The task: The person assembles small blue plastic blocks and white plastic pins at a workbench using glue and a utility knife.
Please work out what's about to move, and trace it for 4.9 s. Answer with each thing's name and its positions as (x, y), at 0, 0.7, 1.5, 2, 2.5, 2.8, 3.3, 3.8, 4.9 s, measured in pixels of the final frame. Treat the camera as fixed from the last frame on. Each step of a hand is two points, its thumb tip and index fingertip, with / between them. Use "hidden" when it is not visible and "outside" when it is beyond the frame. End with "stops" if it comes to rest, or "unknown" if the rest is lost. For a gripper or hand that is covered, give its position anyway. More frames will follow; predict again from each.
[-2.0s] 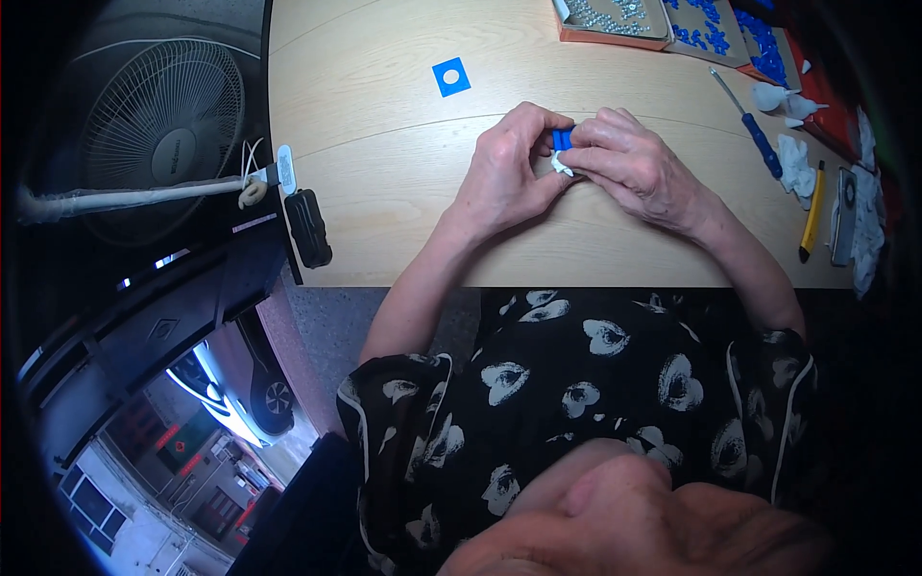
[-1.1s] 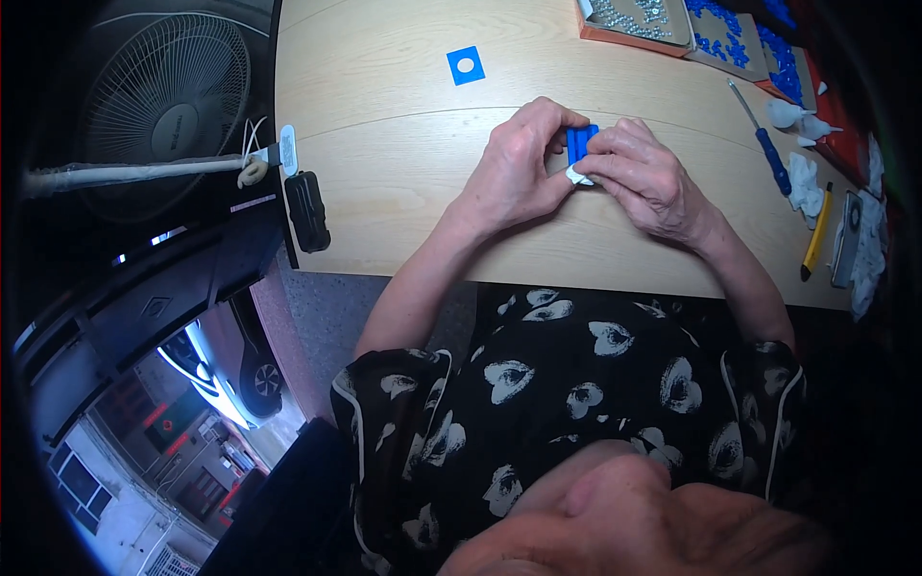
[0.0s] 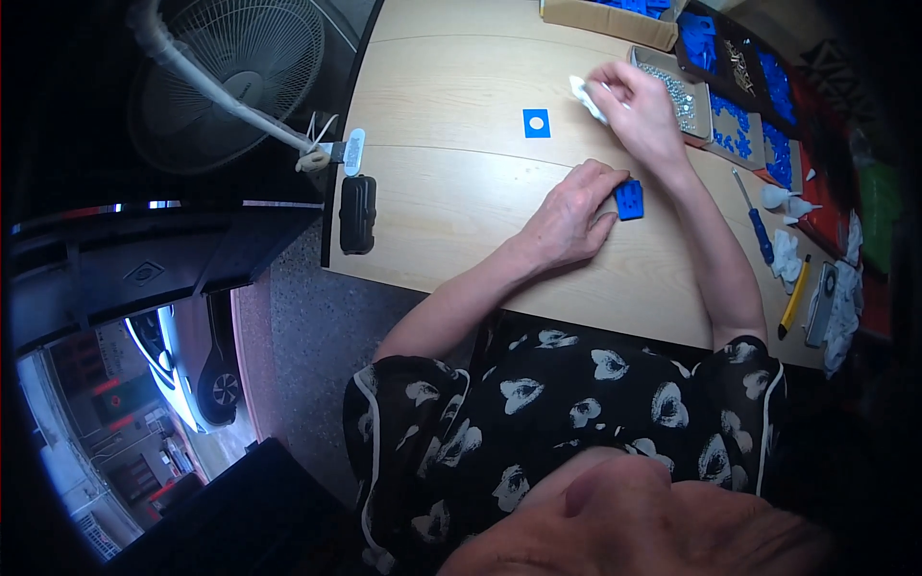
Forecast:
blue plastic plate with round hole: (536, 124) (536, 124) (613, 148) (650, 171) (645, 171) (631, 168) (630, 167) (598, 143) (610, 125)
blue slotted plastic block: (628, 199) (639, 147) stops
crumpled white tissue: (586, 98) (528, 53) stops
small white glue bottle: (775, 197) (775, 197) (775, 197) (775, 197) (775, 197) (775, 197) (775, 197) (760, 192) (682, 118)
left hand: (609, 213)/(623, 179) (533, 147)/(532, 99) (607, 165)/(614, 101) (644, 178)/(646, 127) (622, 164)/(629, 165) (614, 164)/(625, 162) (612, 163)/(620, 154) (581, 137)/(600, 128) (581, 118)/(614, 114)
right hand: (594, 91)/(595, 85) (652, 216)/(648, 162) (641, 171)/(632, 160) (666, 175)/(656, 180) (663, 174)/(654, 180) (649, 166)/(640, 175) (656, 173)/(647, 174) (755, 200)/(771, 194) (699, 121)/(675, 120)

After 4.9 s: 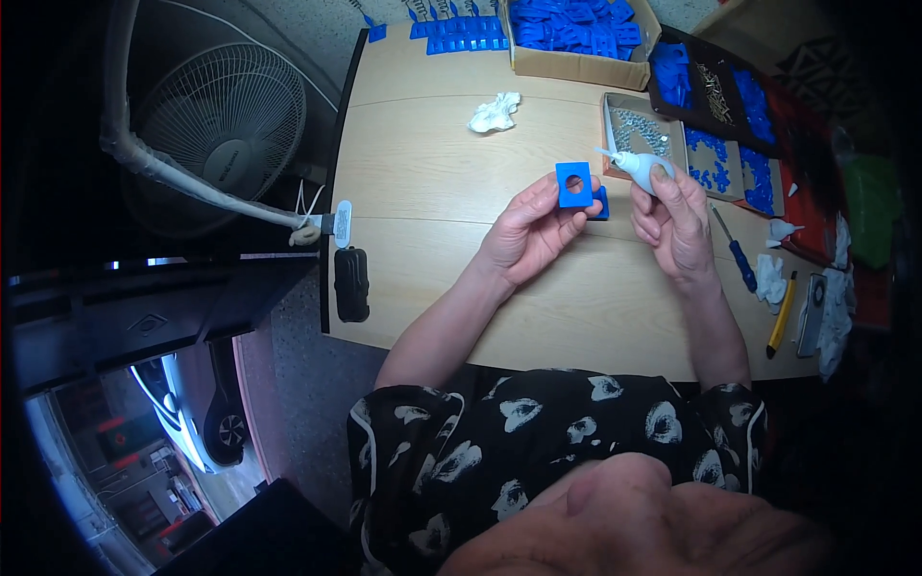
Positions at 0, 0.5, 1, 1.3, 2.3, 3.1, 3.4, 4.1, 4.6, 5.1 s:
small white glue bottle: (644, 170) (634, 178) (632, 180) (632, 180) (652, 167) (641, 175) (638, 173) (649, 176) (646, 176) (658, 189)
right hand: (660, 173)/(637, 173) (635, 177)/(625, 181) (632, 180)/(625, 183) (632, 179)/(625, 182) (660, 163)/(638, 170) (638, 173)/(631, 176) (639, 168)/(628, 176) (654, 171)/(640, 181) (648, 171)/(635, 180) (663, 185)/(644, 188)

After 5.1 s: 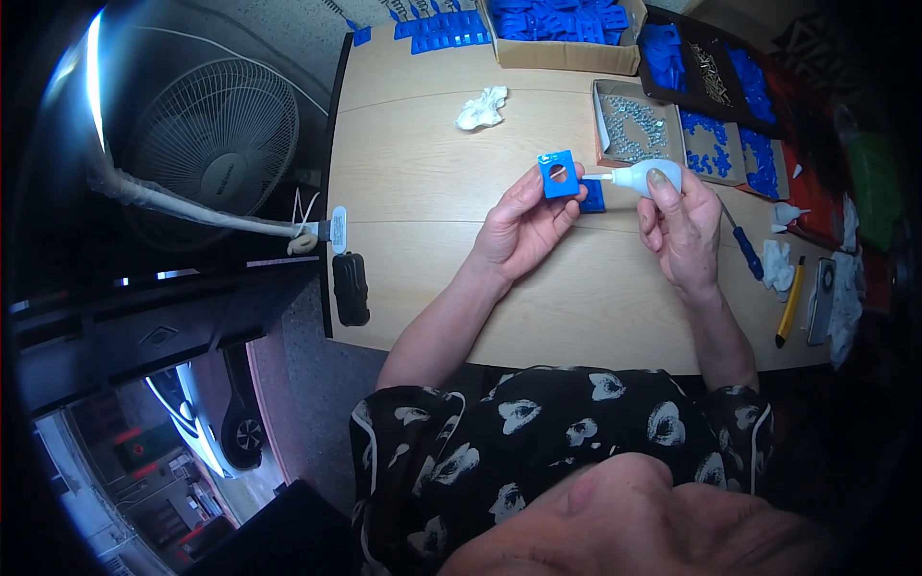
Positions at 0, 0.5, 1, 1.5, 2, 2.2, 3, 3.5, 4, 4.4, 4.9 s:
blue plastic plate with round hole: (558, 173) (562, 173) (557, 168) (560, 167) (559, 167) (561, 167) (558, 164) (550, 176) (576, 188) (580, 195) (599, 219)
small white glue bottle: (650, 177) (640, 187) (639, 187) (624, 196) (623, 197) (627, 196) (637, 190) (775, 228) (746, 197) stops
left hand: (532, 178)/(562, 160) (535, 177)/(562, 160) (535, 175)/(561, 153) (536, 176)/(556, 147) (537, 175)/(557, 150) (539, 176)/(559, 150) (535, 172)/(559, 146) (525, 183)/(553, 158) (552, 190)/(579, 170) (561, 196)/(587, 180) (578, 218)/(602, 203)
right hand: (655, 173)/(636, 176) (640, 184)/(626, 174) (650, 183)/(622, 178) (629, 191)/(611, 187) (628, 191)/(612, 187) (627, 192)/(616, 186) (659, 186)/(628, 177) (775, 234)/(766, 197) (737, 196)/(743, 181) (743, 208)/(755, 194) (640, 222)/(627, 220)

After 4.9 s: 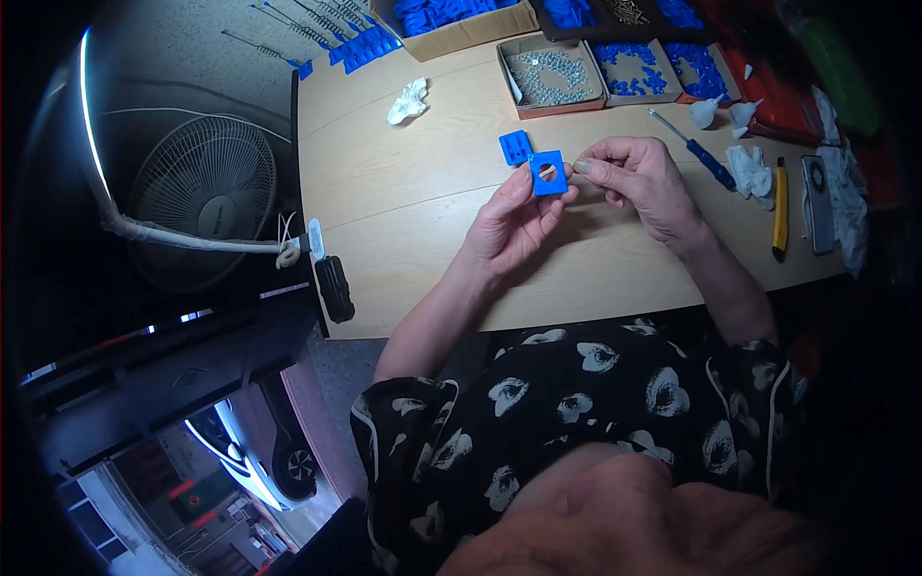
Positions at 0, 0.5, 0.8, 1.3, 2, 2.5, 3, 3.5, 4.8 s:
blue plastic plate with round hole: (547, 173) (552, 179) (559, 171) (563, 167) (571, 175) (515, 183) (428, 194) (424, 180) (435, 177)
crumpled white tissue: (408, 101) (408, 101) (408, 101) (408, 101) (408, 101) (408, 101) (410, 110) (381, 126) (401, 150)
left hand: (520, 176)/(549, 157) (526, 178)/(553, 164) (530, 176)/(555, 166) (549, 190)/(560, 186) (557, 194)/(563, 196) (504, 204)/(508, 206) (417, 216)/(428, 213) (414, 199)/(426, 199) (422, 195)/(436, 195)
right hand: (585, 162)/(576, 166) (575, 175)/(568, 181) (577, 171)/(573, 178) (582, 168)/(585, 177) (588, 179)/(592, 187) (570, 177)/(570, 179) (435, 110)/(418, 85) (422, 113)/(400, 102) (439, 147)/(427, 142)

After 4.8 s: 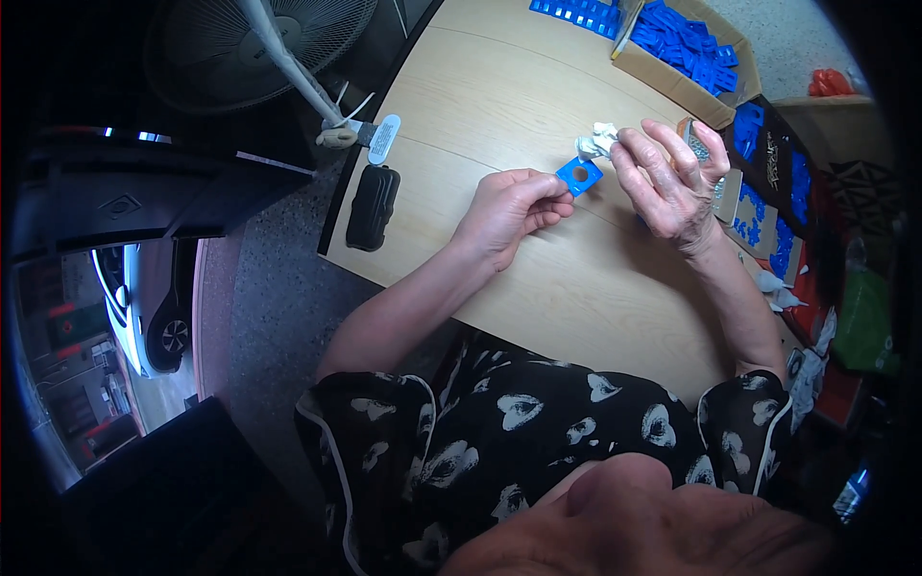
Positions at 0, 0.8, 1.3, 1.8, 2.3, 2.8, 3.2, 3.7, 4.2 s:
blue plastic plate with round hole: (579, 176) (570, 175) (573, 171) (649, 222) (706, 275) (714, 277) (706, 254) (724, 278) (723, 257)
blue slotted plastic block: (652, 206) (652, 206) (652, 206) (652, 206) (652, 206) (644, 201) (663, 218) (689, 232) (688, 236)
crumpled white tissue: (596, 141) (610, 97) (580, 87) stops
left hand: (557, 181)/(565, 190) (548, 188)/(552, 194) (552, 187)/(558, 192) (619, 227)/(624, 235) (658, 291)/(658, 291) (630, 221)/(631, 177) (644, 216)/(650, 197) (661, 246)/(663, 203) (671, 247)/(687, 213)
right hand: (618, 163)/(621, 155) (625, 118)/(634, 96) (615, 161)/(605, 136) (667, 247)/(624, 205) (715, 299)/(687, 245) (725, 302)/(702, 253) (725, 278)/(694, 235) (737, 297)/(711, 261) (735, 271)/(720, 253)

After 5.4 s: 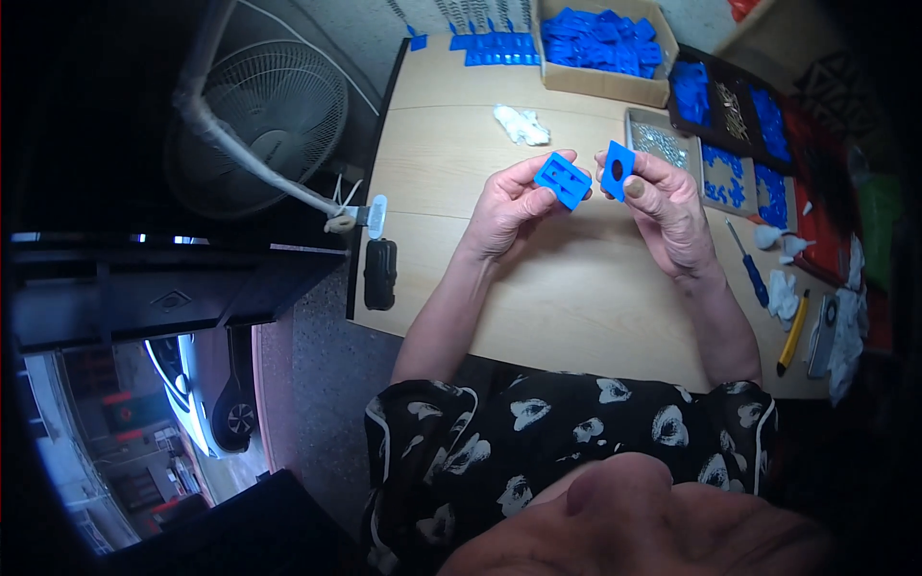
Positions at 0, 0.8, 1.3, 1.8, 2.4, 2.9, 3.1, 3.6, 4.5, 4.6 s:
blue plastic plate with round hole: (617, 170) (533, 142) (540, 157) (540, 158) (539, 158) (533, 164) (534, 164) (537, 163) stops
blue slotted plastic block: (563, 180) (518, 159) (525, 158) (525, 159) (528, 161) (522, 165) (523, 165) (526, 164) (532, 168) (533, 168)
left hand: (554, 191)/(569, 159) (511, 169)/(517, 129) (523, 169)/(533, 137) (524, 170)/(532, 139) (520, 171)/(532, 139) (508, 176)/(526, 145) (510, 177)/(529, 144) (513, 173)/(534, 142) (520, 178)/(541, 149) (520, 177)/(541, 149)
right hand: (632, 187)/(605, 156) (535, 165)/(542, 133) (543, 178)/(547, 148) (544, 180)/(548, 147) (541, 179)/(547, 147) (537, 186)/(543, 151) (539, 186)/(546, 151) (538, 182)/(548, 150) (544, 184)/(556, 156) (544, 183)/(556, 156)

